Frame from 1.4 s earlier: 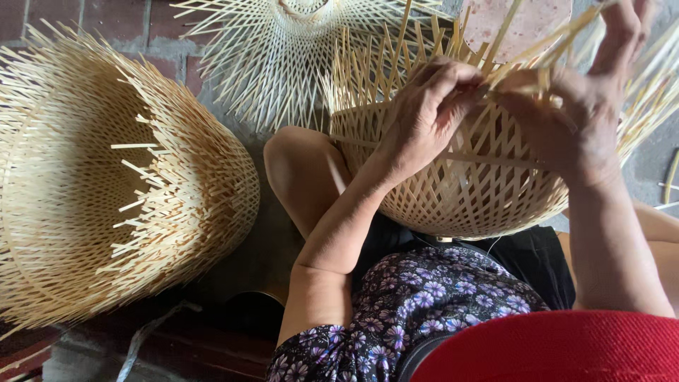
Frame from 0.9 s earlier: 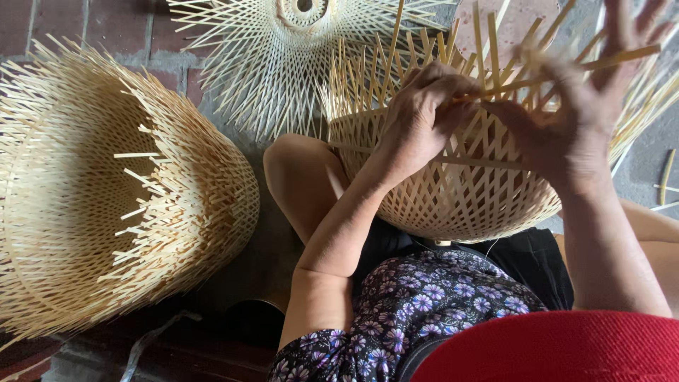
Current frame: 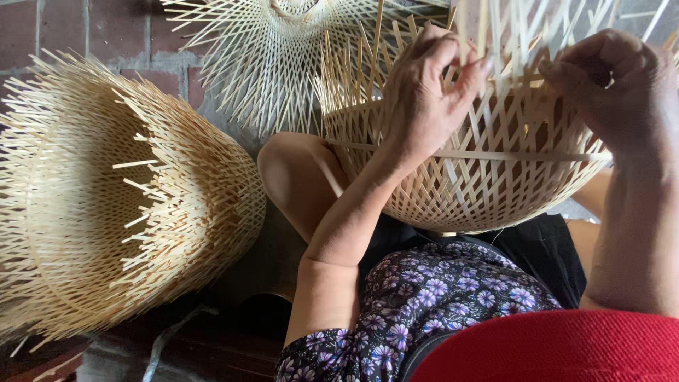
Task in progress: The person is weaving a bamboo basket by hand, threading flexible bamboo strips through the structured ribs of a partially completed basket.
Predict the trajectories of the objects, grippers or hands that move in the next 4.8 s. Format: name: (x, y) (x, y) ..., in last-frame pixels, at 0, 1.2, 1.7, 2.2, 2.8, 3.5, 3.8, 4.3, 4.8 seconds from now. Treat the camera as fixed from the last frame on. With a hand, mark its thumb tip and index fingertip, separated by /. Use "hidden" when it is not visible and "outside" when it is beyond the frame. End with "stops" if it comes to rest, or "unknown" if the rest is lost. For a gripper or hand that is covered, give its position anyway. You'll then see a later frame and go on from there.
partially woven bamboo basket: (472, 143) (491, 134) (470, 145) (468, 146) (468, 148) (472, 145) (469, 148) (473, 151) (478, 150)
thin bamboo weaving strip: (520, 83) (509, 88) (489, 90) (507, 84) (505, 88) (516, 87) (510, 90) (518, 95) (524, 95)
left hand: (485, 63)/(463, 72) (520, 195)/(528, 115) (430, 85)/(427, 60) (463, 73)/(449, 67) (466, 79)/(455, 47) (491, 71)/(485, 29) (490, 69)/(481, 63) (499, 68)/(490, 63) (502, 65)/(506, 45)
right hand: (548, 71)/(560, 74) (545, 81)/(558, 86) (552, 88)/(566, 92) (562, 86)/(576, 89) (553, 86)/(570, 95) (553, 88)/(574, 95) (549, 86)/(564, 96) (539, 89)/(562, 96) (543, 89)/(562, 101)

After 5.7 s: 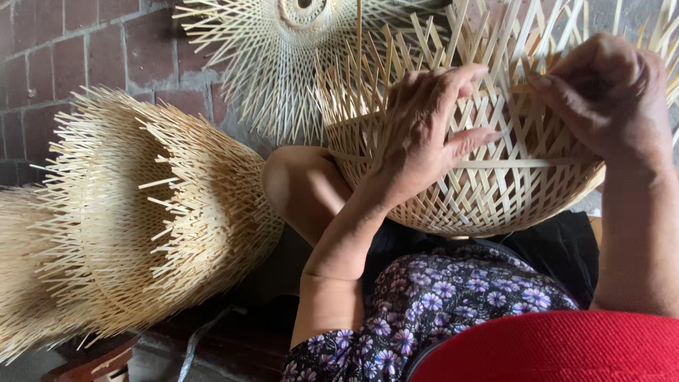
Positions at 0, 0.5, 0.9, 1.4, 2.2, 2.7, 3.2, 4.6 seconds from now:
partially woven bamboo basket: (469, 146) (463, 147) (464, 148) (467, 151) (474, 146) (475, 135) (487, 138) (503, 138)
thin bamboo weaving strip: (509, 90) (492, 89) (491, 93) (497, 92) (514, 88) (544, 78) (541, 80) (532, 80)
left hand: (496, 133)/(478, 68) (451, 108)/(432, 113) (448, 125)/(435, 125) (459, 100)/(443, 106) (511, 180)/(493, 87) (506, 169)/(499, 76) (502, 173)/(506, 76) (497, 140)/(497, 77)
right hand: (543, 81)/(566, 86) (554, 83)/(573, 86) (555, 87)/(573, 88) (546, 86)/(567, 94) (534, 78)/(560, 84) (596, 114)/(599, 112) (601, 113)/(609, 114) (585, 127)/(585, 113)

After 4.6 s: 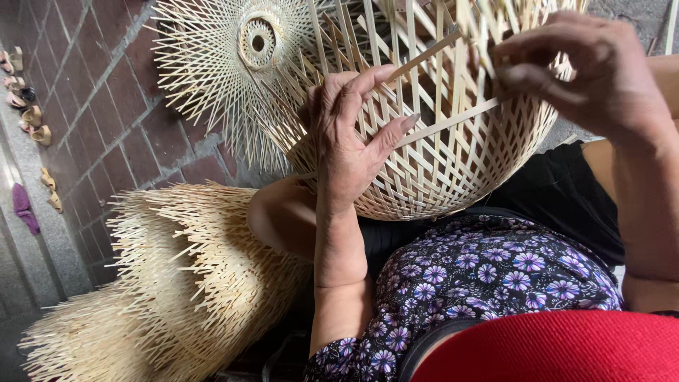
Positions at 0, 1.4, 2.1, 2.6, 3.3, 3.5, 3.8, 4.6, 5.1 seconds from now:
thin bamboo weaving strip: (422, 57) (419, 58) (420, 61) (419, 61) (433, 56) (435, 59) (438, 57) (427, 72) (417, 83)
left hand: (419, 123)/(387, 70) (417, 125)/(384, 74) (417, 117)/(388, 77) (418, 117)/(387, 75) (430, 88)/(409, 59) (448, 81)/(419, 46) (457, 67)/(436, 62) (449, 81)/(435, 75) (456, 97)/(444, 86)
right hand: (515, 70)/(509, 57) (490, 90)/(489, 73) (472, 91)/(472, 70) (463, 77)/(473, 64) (491, 88)/(484, 82) (491, 100)/(488, 91) (495, 97)/(496, 91) (464, 84)/(462, 76) (445, 101)/(461, 70)

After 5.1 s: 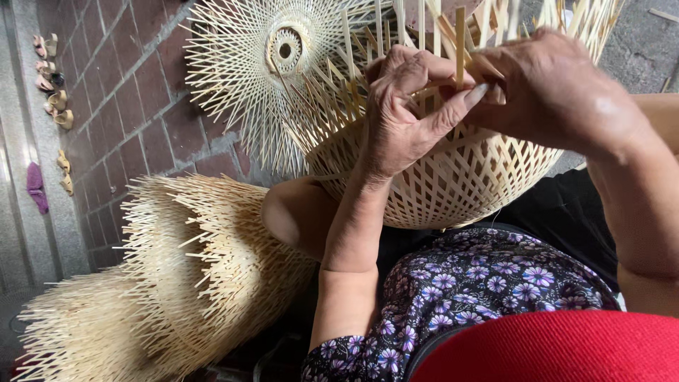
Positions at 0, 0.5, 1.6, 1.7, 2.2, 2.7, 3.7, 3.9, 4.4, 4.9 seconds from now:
thin bamboo weaving strip: (440, 87) (460, 59) (462, 69) (460, 63) (504, 73) (466, 62) (460, 73) (455, 69) (458, 74) (457, 77)
left hand: (476, 103)/(466, 92) (457, 62)/(445, 34) (465, 95)/(459, 64) (461, 95)/(452, 46) (475, 99)/(492, 86) (470, 94)/(466, 57) (472, 96)/(477, 64) (470, 89)/(468, 70) (475, 101)/(474, 66) (463, 103)/(467, 57)
right hand: (463, 110)/(480, 83) (495, 104)/(485, 100) (503, 85)/(497, 80) (518, 94)/(515, 93) (501, 79)/(499, 72) (509, 101)/(500, 100) (514, 88)/(506, 82) (502, 91)/(503, 87) (502, 78)/(508, 51) (484, 72)/(493, 73)

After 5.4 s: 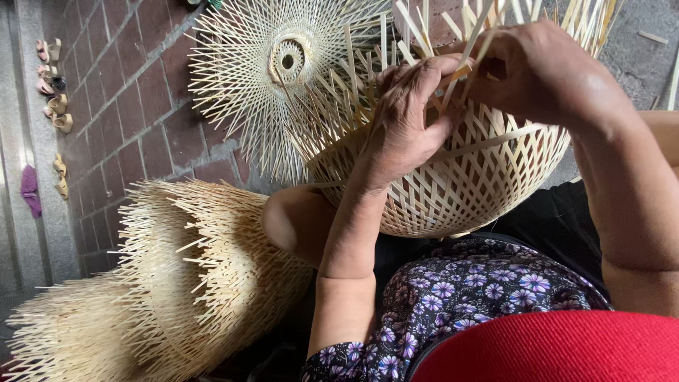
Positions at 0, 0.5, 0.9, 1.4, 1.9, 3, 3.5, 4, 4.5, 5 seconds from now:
partially woven bamboo basket: (443, 136) (435, 139) (442, 142) (428, 151) (423, 154) (433, 145) (433, 142) (439, 139) (445, 131) (433, 137)
thin bamboo weaving strip: (456, 76) (449, 73) (443, 83) (442, 88) (451, 90) (454, 82) (453, 85) (442, 96) stops
left hand: (458, 113)/(458, 64) (467, 116)/(440, 30) (442, 122)/(423, 71) (436, 112)/(424, 92) (430, 100)/(419, 99) (433, 76)/(414, 84) (445, 78)/(426, 83) (429, 104)/(390, 78) (486, 180)/(453, 120) (505, 182)/(477, 120)
right hand: (476, 82)/(482, 75) (488, 84)/(488, 83) (457, 101)/(459, 71) (456, 107)/(465, 68) (464, 103)/(479, 93) (479, 77)/(490, 74) (466, 86)/(485, 78) (469, 87)/(490, 78) (472, 85)/(489, 78) (476, 85)/(501, 77)

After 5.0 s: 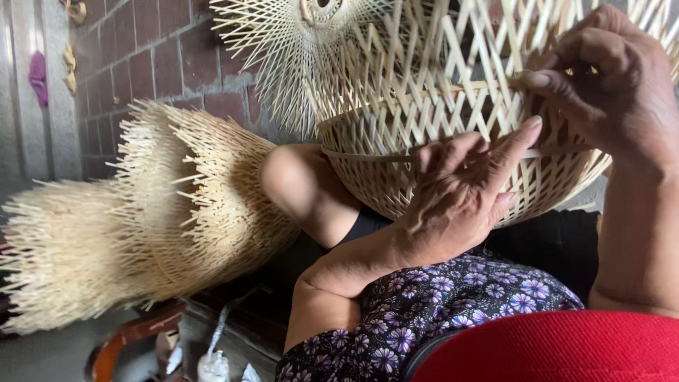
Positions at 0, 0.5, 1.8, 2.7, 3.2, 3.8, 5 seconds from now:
partially woven bamboo basket: (465, 129) (460, 143) (462, 141) (465, 145) (463, 142) (457, 146) (452, 145)
thin bamboo weaving strip: (483, 86) (487, 86) (506, 86) (511, 88) (510, 87) (490, 95) (498, 95)
left hand: (526, 197)/(527, 128) (453, 74)/(441, 52) (491, 59)/(480, 4) (507, 65)/(504, 2) (511, 59)/outside (441, 161)/(421, 110) (475, 158)/(447, 99)
right hand: (530, 80)/(561, 78) (536, 76)/(566, 82) (525, 80)/(559, 79) (520, 89)/(554, 79) (522, 87)/(552, 81) (539, 89)/(568, 93) (543, 91)/(567, 96)

